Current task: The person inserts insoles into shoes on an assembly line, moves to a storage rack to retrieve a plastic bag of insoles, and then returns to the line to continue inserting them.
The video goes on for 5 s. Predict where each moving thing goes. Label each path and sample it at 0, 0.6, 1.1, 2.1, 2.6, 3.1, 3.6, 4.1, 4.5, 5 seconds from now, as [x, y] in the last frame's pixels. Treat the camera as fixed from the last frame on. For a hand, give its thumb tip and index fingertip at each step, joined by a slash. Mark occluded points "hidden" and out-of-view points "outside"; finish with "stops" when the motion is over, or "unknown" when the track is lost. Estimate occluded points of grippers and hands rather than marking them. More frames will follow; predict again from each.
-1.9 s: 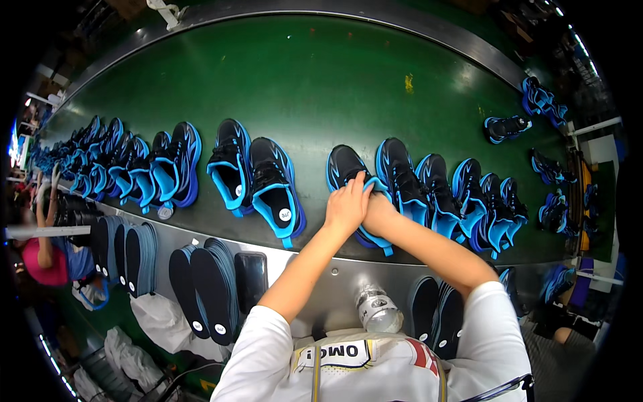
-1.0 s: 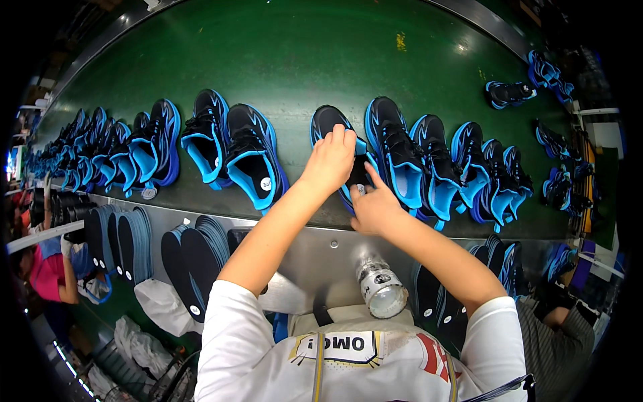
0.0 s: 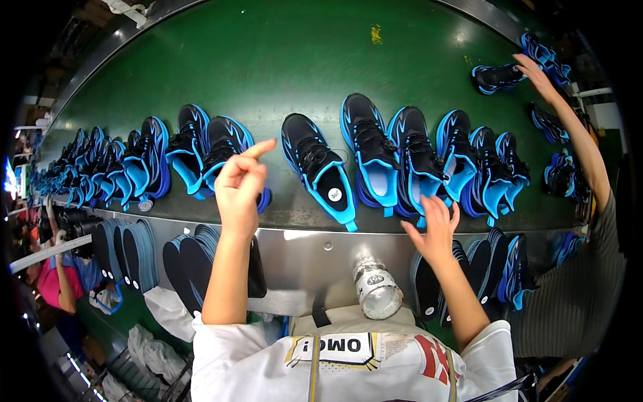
black and blue sneaker: [369, 151] [371, 152] [385, 170] [378, 172] [376, 169] [372, 173] [380, 181] [355, 171] stops
black insole with white sticker: hidden [454, 279] [467, 285] [389, 180] [379, 176] [378, 181] [392, 196] [360, 184] stops
left hand: [268, 169]/[264, 174] [371, 155]/[378, 126] [376, 134]/[368, 150] [390, 147]/[375, 150] [384, 150]/[372, 154] [377, 162]/[376, 149] [380, 188]/[377, 182] [338, 155]/[341, 142] [337, 149]/[335, 141] [403, 147]/[394, 145]
right hand: [411, 223]/[422, 204] [463, 278]/[475, 264] [461, 302]/[475, 289] [403, 206]/[405, 201] [387, 196]/[387, 193] [393, 209]/[399, 204] [409, 244]/[410, 234] [408, 236]/[408, 224] [450, 294]/[461, 280] [460, 307]/[474, 292]

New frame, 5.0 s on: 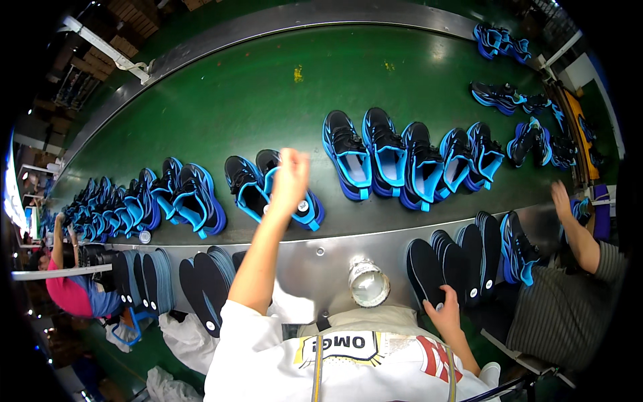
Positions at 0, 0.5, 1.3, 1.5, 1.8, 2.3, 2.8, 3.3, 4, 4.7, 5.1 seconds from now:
black and blue sneaker: [347, 154] [345, 160] [343, 177] [345, 178] [343, 178] [344, 178] [340, 173] [341, 172] [341, 178] stops
black and blue sneaker: [421, 165] [421, 165] [421, 165] [421, 165] [421, 165] [421, 165] [421, 165] [421, 165] [415, 160] [441, 165] [441, 165]
black insole with white sticker: [426, 274] [383, 166] [354, 184] [355, 183] [353, 183] [353, 184] [352, 186] [351, 188] [347, 188] [355, 187] [355, 187]
left hand: [306, 158]/[300, 159] [353, 134]/[340, 141] [346, 154]/[337, 165] [348, 156]/[338, 171] [346, 157]/[334, 172] [344, 154]/[342, 165] [352, 170]/[343, 163] [339, 165]/[334, 159] [329, 174]/[327, 169] [370, 158]/[360, 147] [388, 138]/[376, 131]
right hand: [429, 303]/[443, 285] [405, 197]/[410, 192] [363, 204]/[367, 199] [364, 198]/[364, 195] [356, 195]/[358, 195] [358, 199]/[354, 193] [339, 192]/[336, 188] [349, 216]/[358, 209] [409, 193]/[416, 189] [465, 281]/[479, 262] [497, 271]/[502, 264]

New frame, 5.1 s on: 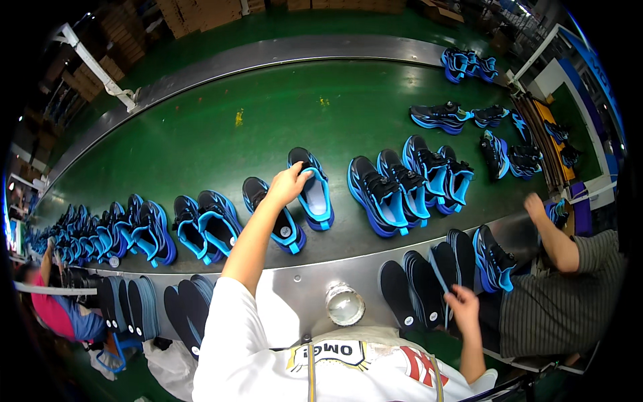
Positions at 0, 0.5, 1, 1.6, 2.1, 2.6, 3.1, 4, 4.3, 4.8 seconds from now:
black and blue sneaker: [311, 188] [325, 210] [324, 210] [328, 213] [327, 212] [328, 212] [326, 210] [315, 201] stops
black insole with white sticker: [442, 275] [335, 210] [337, 215] [337, 220] [333, 222] [333, 221] [333, 219] [323, 212] stops
black insole with white sticker: hidden hidden hidden hidden hidden hidden hidden [419, 284] [443, 251] [374, 205]
left hand: [311, 173]/[302, 167] [325, 194]/[312, 203] [325, 194]/[319, 207] [326, 200]/[319, 211] [324, 201]/[319, 211] [336, 205]/[325, 200] [321, 204]/[311, 198] [320, 179]/[319, 188] [377, 202]/[368, 194] [370, 173]/[359, 185]
right hand: [444, 296]/[450, 288] [341, 224]/[342, 222] [349, 233]/[352, 230] [343, 229]/[345, 227] [344, 234]/[345, 229] [336, 233]/[325, 229] [334, 241]/[341, 235] [417, 310]/[428, 300] [445, 274]/[455, 256] [386, 216]/[386, 215]

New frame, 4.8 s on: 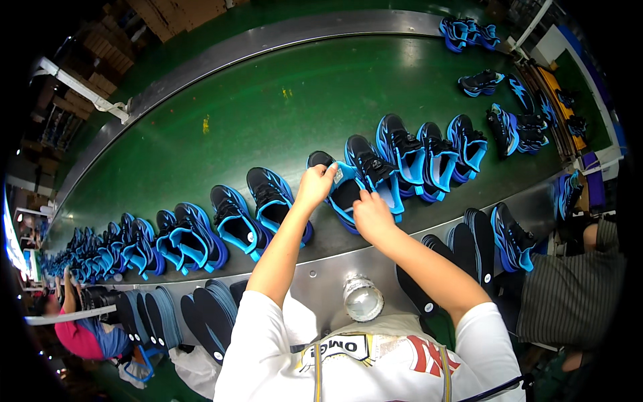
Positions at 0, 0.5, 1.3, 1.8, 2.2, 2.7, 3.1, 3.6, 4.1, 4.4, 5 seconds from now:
black and blue sneaker: [341, 191] [341, 192] [348, 195] [339, 192] [327, 200] [311, 194] stops
black and blue sneaker: [375, 177] [375, 177] [375, 177] [375, 177] [375, 177] [375, 177] [375, 178] [371, 191] [366, 190] stops
black insole with white sticker: [348, 198] [348, 196] [352, 197] [349, 204] [340, 210] [316, 207] stops
black insole with white sticker: hidden hidden hidden hidden hidden [461, 261] [466, 261] [480, 239] [373, 191] [377, 198] [372, 195]
left hand: [337, 165]/[329, 178] [337, 170]/[330, 173] [334, 170]/[323, 166] [332, 189]/[330, 183] [325, 207]/[322, 204] [357, 177]/[344, 183] [380, 162]/[369, 157] [374, 178]/[359, 173] [368, 167]/[355, 178] [370, 171]/[359, 180] [366, 173]/[354, 188]
right hand: [358, 212]/[360, 209] [358, 215]/[361, 210] [356, 212]/[358, 210] [364, 230]/[364, 218] [358, 251]/[354, 236] [457, 278]/[466, 266] [471, 278]/[480, 270] [483, 262]/[488, 256] [379, 205]/[379, 203] [387, 219]/[392, 210] [377, 209]/[378, 208]

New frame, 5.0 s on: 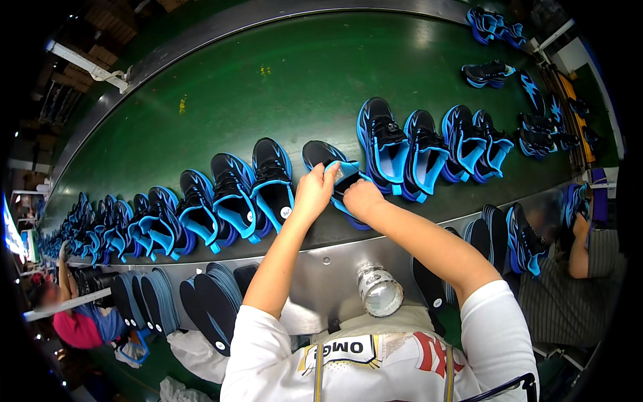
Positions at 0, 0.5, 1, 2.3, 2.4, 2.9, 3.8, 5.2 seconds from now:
black and blue sneaker: [340, 183] [345, 186] [340, 184] [326, 173] stops
black and blue sneaker: [383, 145] [383, 145] [383, 145] [383, 145] [383, 145] [407, 176] stops
black insole with white sticker: hidden hidden hidden [441, 264] [451, 267] [433, 193] [409, 186] [421, 196]
left hand: [336, 164]/[324, 179] [340, 167]/[324, 160] [338, 187]/[333, 181] [382, 163]/[368, 172] [417, 169]/[400, 153] [404, 152]/[386, 163] [405, 156]/[391, 173] [399, 187]/[398, 185]
right hand: [352, 203]/[354, 201] [362, 204]/[364, 202] [376, 225]/[379, 217] [439, 293]/[452, 280] [453, 290]/[466, 279] [452, 220]/[452, 206] [417, 203]/[417, 200] [431, 238]/[431, 226]

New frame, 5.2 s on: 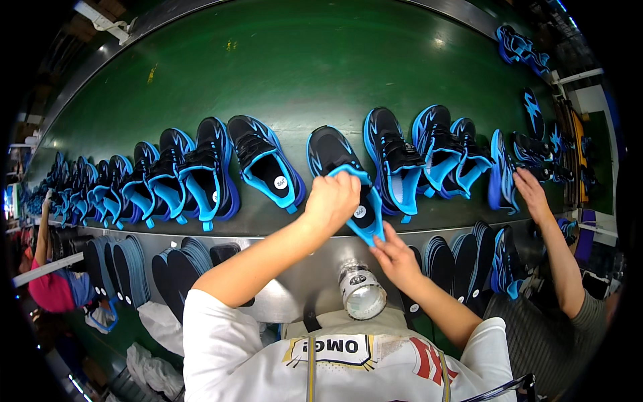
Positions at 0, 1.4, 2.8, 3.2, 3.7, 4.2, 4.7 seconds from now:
black and blue sneaker: [344, 181] [330, 172] stops
black and blue sneaker: [393, 163] [395, 178] [385, 176] [385, 173] [373, 168] [402, 170] [402, 170]
black insole with white sticker: [357, 203] [346, 185] stops
black insole with white sticker: hidden [402, 188] [386, 188] [392, 190] [381, 179] [397, 182] [397, 182]
left hand: [343, 188]/[341, 186] [407, 154]/[381, 162] [386, 173]/[383, 162] [377, 169]/[377, 164] [352, 164]/[349, 162] [361, 131]/[359, 139] [459, 178]/[452, 150]
right hand: [372, 251]/[374, 238] [407, 201]/[408, 201] [389, 203]/[393, 203] [395, 222]/[402, 218] [413, 198]/[420, 175] [440, 275]/[451, 260] [440, 294]/[450, 279]

